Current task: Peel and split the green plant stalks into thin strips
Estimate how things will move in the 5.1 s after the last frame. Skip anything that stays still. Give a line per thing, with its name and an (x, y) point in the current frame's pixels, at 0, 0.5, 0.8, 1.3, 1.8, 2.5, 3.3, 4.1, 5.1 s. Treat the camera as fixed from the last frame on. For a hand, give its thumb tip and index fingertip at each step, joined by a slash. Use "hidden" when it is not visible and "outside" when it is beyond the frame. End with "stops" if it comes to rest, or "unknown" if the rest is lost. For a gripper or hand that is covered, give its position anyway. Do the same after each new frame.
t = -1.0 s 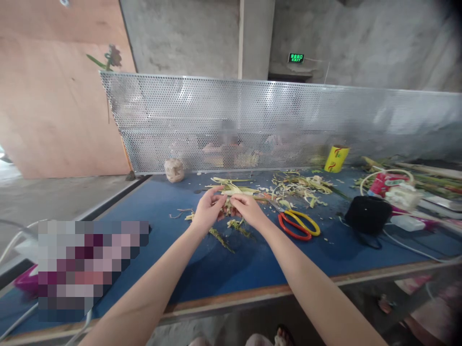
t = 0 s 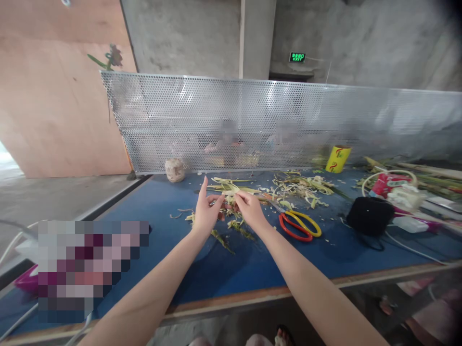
left hand: (226, 197)/(206, 178) (231, 201)/(214, 183) (236, 206)/(223, 186) (223, 195)/(215, 186) (223, 196)/(219, 190) (234, 205)/(220, 186) (221, 194)/(219, 186) (223, 194)/(210, 184) (221, 195)/(214, 185)

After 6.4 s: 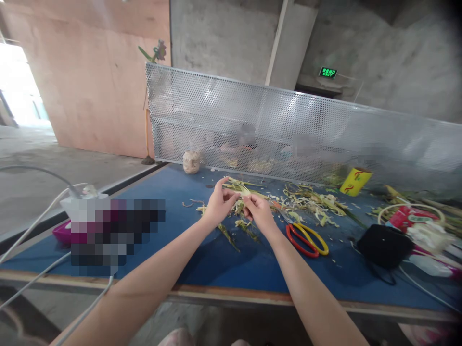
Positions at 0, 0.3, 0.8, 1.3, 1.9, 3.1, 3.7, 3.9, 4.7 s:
left hand: (240, 195)/(230, 179) (236, 191)/(229, 182) (236, 190)/(230, 182) (239, 192)/(235, 185) (243, 195)/(240, 187) (243, 197)/(238, 184) (234, 192)/(233, 184) (238, 197)/(235, 185) (235, 195)/(230, 179)
right hand: (243, 197)/(246, 208) (244, 197)/(247, 206) (246, 194)/(242, 204) (239, 200)/(241, 208) (246, 195)/(251, 209) (249, 196)/(251, 208) (241, 204)/(244, 204) (240, 207)/(243, 205) (243, 202)/(243, 211)

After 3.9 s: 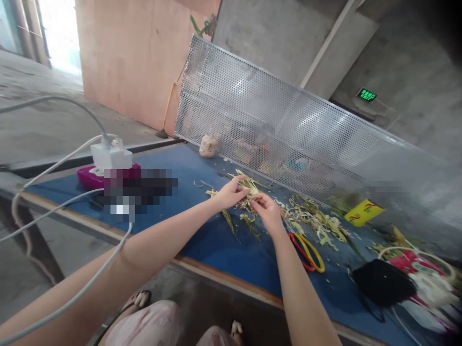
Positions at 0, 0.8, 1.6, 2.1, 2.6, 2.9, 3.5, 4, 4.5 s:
left hand: (251, 190)/(249, 179) (248, 188)/(246, 171) (251, 206)/(254, 179) (246, 202)/(253, 177) (250, 204)/(254, 179) (249, 204)/(259, 183) (247, 200)/(254, 179) (249, 202)/(254, 181) (250, 207)/(256, 179)
right hand: (250, 201)/(252, 200) (254, 197)/(251, 206) (258, 196)/(259, 205) (256, 197)/(258, 206) (261, 195)/(262, 205) (261, 194)/(259, 200) (259, 196)/(256, 194) (259, 195)/(258, 205) (261, 196)/(260, 204)

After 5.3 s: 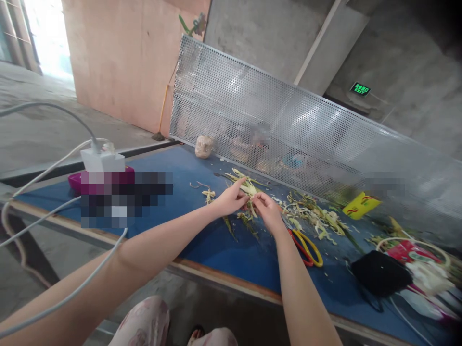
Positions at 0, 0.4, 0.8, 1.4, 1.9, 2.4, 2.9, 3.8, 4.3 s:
left hand: (249, 199)/(247, 178) (247, 198)/(245, 178) (246, 197)/(250, 181) (245, 195)/(248, 176) (250, 210)/(253, 180) (252, 207)/(254, 177) (252, 203)/(247, 180) (247, 199)/(241, 182) (247, 195)/(241, 175)
right hand: (253, 197)/(253, 202) (245, 205)/(251, 200) (244, 208)/(248, 199) (249, 199)/(247, 198) (250, 198)/(251, 203) (256, 195)/(256, 200) (254, 198)/(253, 192) (246, 203)/(246, 203) (250, 198)/(248, 199)

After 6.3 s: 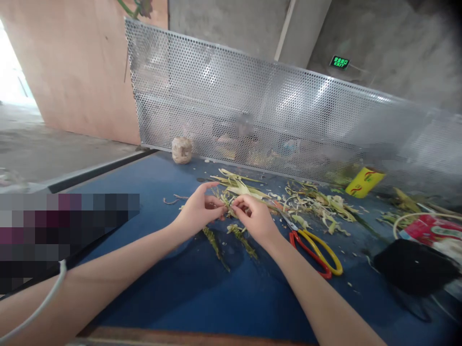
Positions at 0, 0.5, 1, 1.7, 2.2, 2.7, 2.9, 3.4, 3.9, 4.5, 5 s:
small green plant stalk piece: (229, 207) (226, 208) (226, 212) (227, 209) (229, 214) (227, 214) (228, 213) (225, 211) (224, 208) (227, 217) (228, 213)
left hand: (229, 210)/(221, 185) (226, 209)/(221, 193) (225, 219)/(226, 197) (219, 221)/(227, 197) (226, 222)/(232, 201) (224, 219)/(228, 194) (225, 216)/(229, 195) (223, 213)/(224, 194) (226, 210)/(226, 199) (225, 225)/(234, 196) (225, 226)/(235, 197)
right hand: (233, 208)/(231, 209) (234, 216)/(224, 211) (232, 217)/(230, 222) (230, 215)/(230, 217) (231, 216)/(232, 226) (232, 215)/(231, 226) (230, 215)/(231, 227) (233, 214)/(227, 213) (235, 219)/(224, 213) (228, 217)/(231, 218) (230, 216)/(231, 215)

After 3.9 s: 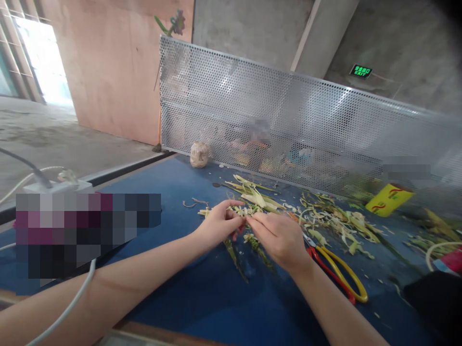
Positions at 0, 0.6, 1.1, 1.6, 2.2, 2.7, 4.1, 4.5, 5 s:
small green plant stalk piece: (245, 215) (248, 225) (249, 221) (248, 225) (250, 222) (250, 222) stops
left hand: (247, 218)/(246, 206) (246, 233)/(255, 205) (247, 234)/(257, 205) (247, 232)/(253, 205) (245, 224)/(251, 201) (249, 222)/(250, 206) (244, 225)/(249, 207) (247, 231)/(256, 210) (246, 226)/(252, 201)
right hand: (256, 228)/(245, 221) (249, 225)/(251, 226) (250, 225)/(251, 223) (248, 228)/(255, 231) (255, 218)/(250, 219) (253, 221)/(251, 219) (254, 228)/(241, 218) (255, 225)/(246, 213) (252, 223)/(257, 202)

